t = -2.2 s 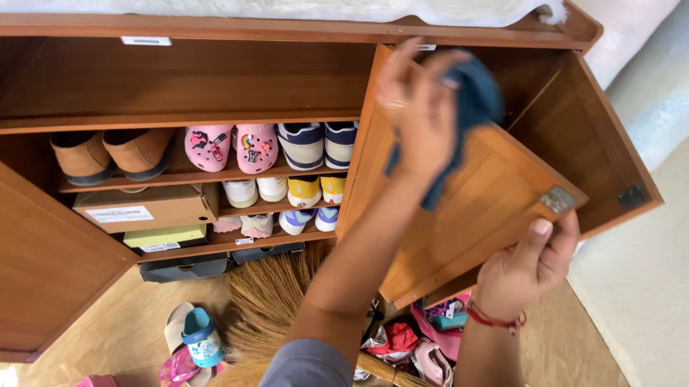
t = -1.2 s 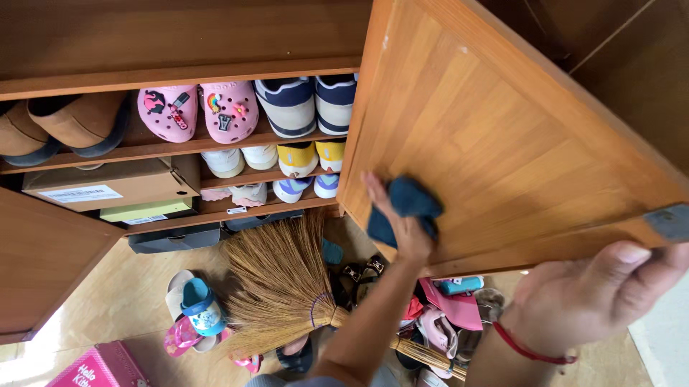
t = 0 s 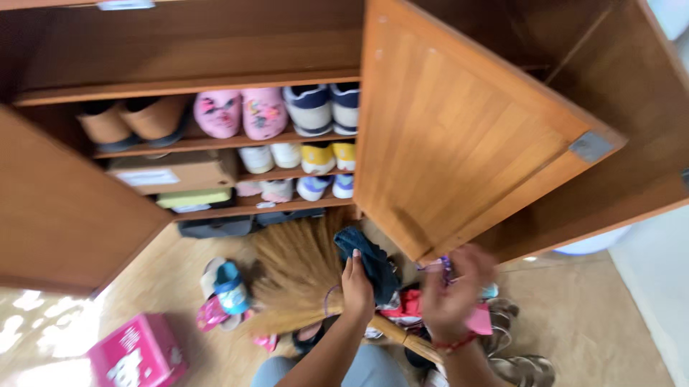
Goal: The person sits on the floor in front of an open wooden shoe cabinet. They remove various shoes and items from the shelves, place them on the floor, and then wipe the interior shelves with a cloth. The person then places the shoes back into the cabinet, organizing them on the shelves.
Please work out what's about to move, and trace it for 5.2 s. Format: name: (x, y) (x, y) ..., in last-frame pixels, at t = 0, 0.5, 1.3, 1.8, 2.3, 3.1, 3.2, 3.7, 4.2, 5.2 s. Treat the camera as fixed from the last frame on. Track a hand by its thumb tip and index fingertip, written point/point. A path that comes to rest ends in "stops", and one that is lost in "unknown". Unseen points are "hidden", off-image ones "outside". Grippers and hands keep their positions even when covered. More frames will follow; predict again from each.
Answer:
dark teal cloth: (368, 261) (295, 296) (286, 337) stops
straw broom: (299, 274) (299, 274) (311, 255) (342, 261) (409, 260) (401, 258) stops
blue child's clog: (229, 288) (229, 288) (229, 288) (229, 288) (229, 288) (222, 253) (220, 254) (234, 264) (204, 244) (43, 24)
blue child's clog: (340, 234) (340, 234) (340, 234) (340, 234) (340, 234) (320, 220) (314, 216) (264, 230) (201, 199) (118, 34)
left hand: (355, 251)/(368, 248) (274, 318)/(279, 314) (218, 346)/(212, 338) (284, 318)/(281, 312) (275, 315)/(272, 306) (237, 266)/(230, 254) (236, 266)/(223, 253) (256, 274)/(232, 244) (218, 242)/(205, 219) (94, 60)/(83, 51)
right hand: (436, 260)/(464, 244) (289, 311)/(293, 292) (360, 302)/(377, 273) (391, 322)/(404, 318) (382, 316)/(400, 299) (324, 232)/(320, 203) (312, 233)/(315, 204) (278, 252)/(293, 223) (237, 222)/(247, 185) (128, 86)/(133, 53)

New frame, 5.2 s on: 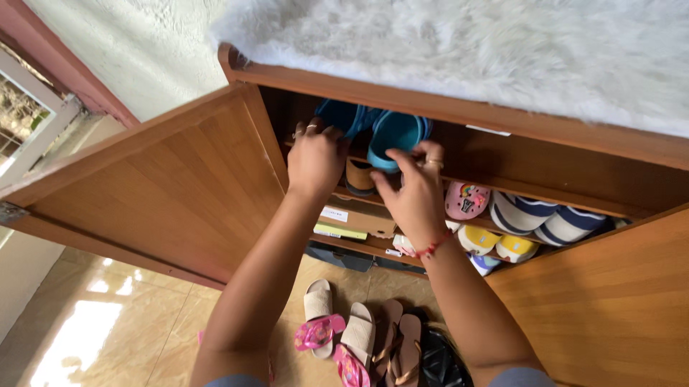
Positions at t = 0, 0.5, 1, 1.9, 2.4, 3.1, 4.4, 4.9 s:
pink clog with dark charms: (416, 169) (416, 169) (404, 185) (370, 225) (353, 126) (343, 149) (311, 114) (305, 115)
pink clog with rainbow charm: (466, 200) (466, 200) (466, 200) (429, 270) (432, 144) (413, 151) (344, 119) (358, 127)
left hand: (347, 141)/(340, 131) (333, 89)/(326, 87) (353, 124)/(342, 113) (374, 253)/(377, 229) (326, 158)/(330, 142) (364, 129)/(338, 121) (325, 111)/(282, 90) (400, 210)/(397, 198)
right hand: (374, 175)/(392, 151) (372, 96)/(374, 93) (372, 144)/(376, 129) (430, 259)/(434, 241) (464, 180)/(449, 165) (405, 172)/(430, 136) (329, 121)/(361, 103) (429, 196)/(438, 184)

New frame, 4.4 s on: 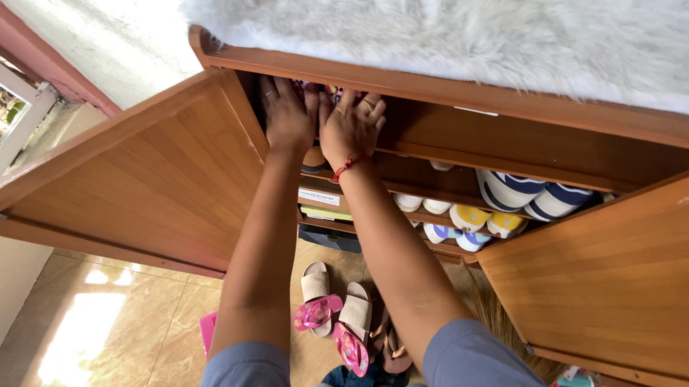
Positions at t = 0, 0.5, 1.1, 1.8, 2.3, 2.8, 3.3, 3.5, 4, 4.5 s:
pink clog with rainbow charm: (336, 95) (350, 104) (350, 104) (350, 104) (350, 104) (350, 104) hidden hidden hidden hidden
beige strappy sandal: hidden hidden (402, 179) (391, 98) hidden hidden hidden hidden hidden hidden
beige strappy sandal: hidden hidden (444, 188) (446, 114) hidden hidden hidden hidden hidden hidden
left hand: (315, 86)/(269, 64) (396, 189)/(393, 176) (407, 220)/(408, 200) (412, 128)/(415, 100) (402, 73)/(395, 61) (380, 203)/(381, 173) (330, 321)/(326, 307) (335, 340)/(330, 326) (392, 360)/(393, 346) (430, 354)/(433, 344)
right hand: (321, 97)/(354, 77) (425, 173)/(434, 161) (422, 230)/(430, 210) (436, 121)/(445, 101) (416, 72)/(418, 71) (430, 207)/(433, 189) (366, 322)/(366, 315) (369, 345)/(370, 337) (410, 358)/(413, 348) (462, 343)/(464, 328)

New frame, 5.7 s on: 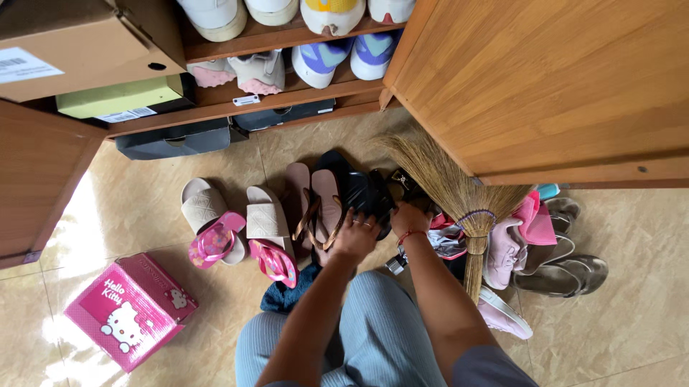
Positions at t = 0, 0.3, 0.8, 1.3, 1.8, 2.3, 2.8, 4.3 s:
black sandal with gold buckle: (404, 185) (391, 196) (353, 238) outside outside outside (57, 118) outside
black sandal with gold buckle: hidden (418, 196) (392, 246) outside outside outside hidden hidden
left hand: (371, 237)/(378, 219) (344, 245)/(349, 224) (348, 274)/(348, 252) outside outside outside (84, 197)/(77, 179) outside
right hand: (395, 210)/(398, 204) (389, 208)/(398, 206) (380, 256)/(375, 251) outside outside outside (198, 320)/(196, 310) outside

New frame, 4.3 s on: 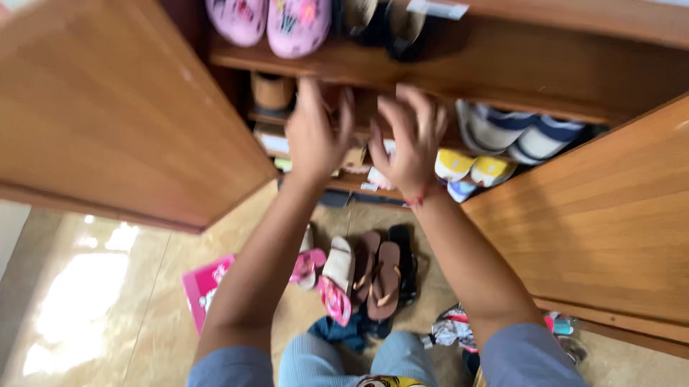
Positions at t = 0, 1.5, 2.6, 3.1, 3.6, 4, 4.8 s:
pink child's flip-flop: (307, 266) (315, 265) hidden (340, 13) hidden hidden hidden
pink child's flip-flop: (335, 301) (349, 266) (401, 34) (386, 27) hidden hidden hidden
brown flip-flop: (365, 266) (365, 266) (365, 266) (365, 266) (365, 266) (365, 266) (337, 235)
brown flip-flop: (384, 281) (384, 281) (384, 281) (384, 281) (384, 281) (384, 281) (362, 249)
black flip-flop: (404, 263) (404, 263) (404, 263) (404, 263) (404, 263) (404, 263) (397, 246)
left hand: (348, 103)/(326, 80) (327, 293)/(327, 274) (356, 22)/outside outside (346, 92)/(331, 72) (367, 265)/(366, 248) (344, 260)/(349, 253)
right hand: (375, 126)/(382, 104) (364, 297)/(365, 290) (421, 40)/(424, 30) (409, 2)/outside (433, 89)/(443, 90) (381, 266)/(384, 263) (394, 271)/(391, 256)

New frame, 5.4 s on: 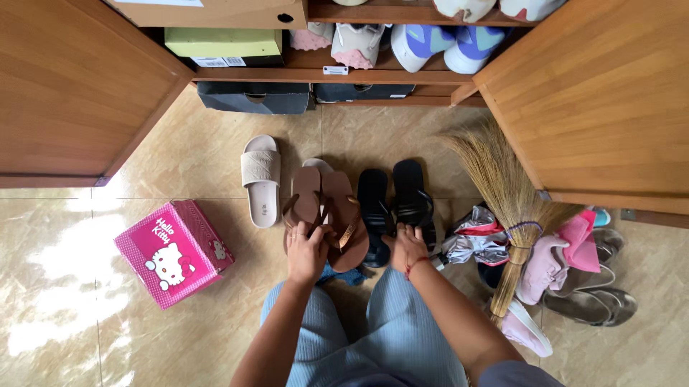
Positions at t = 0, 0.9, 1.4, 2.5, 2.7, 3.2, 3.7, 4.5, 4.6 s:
brown flip-flop: (306, 204) outside hidden hidden hidden hidden hidden hidden hidden
brown flip-flop: (343, 220) outside (391, 204) hidden hidden hidden hidden hidden hidden
black flip-flop: (412, 202) hidden outside hidden hidden hidden hidden hidden hidden
left hand: (324, 242)/(328, 228) (298, 274)/(301, 260) (315, 198)/(314, 176) unknown
right hand: (392, 250)/(384, 233) (571, 73)/(594, 75) outside unknown

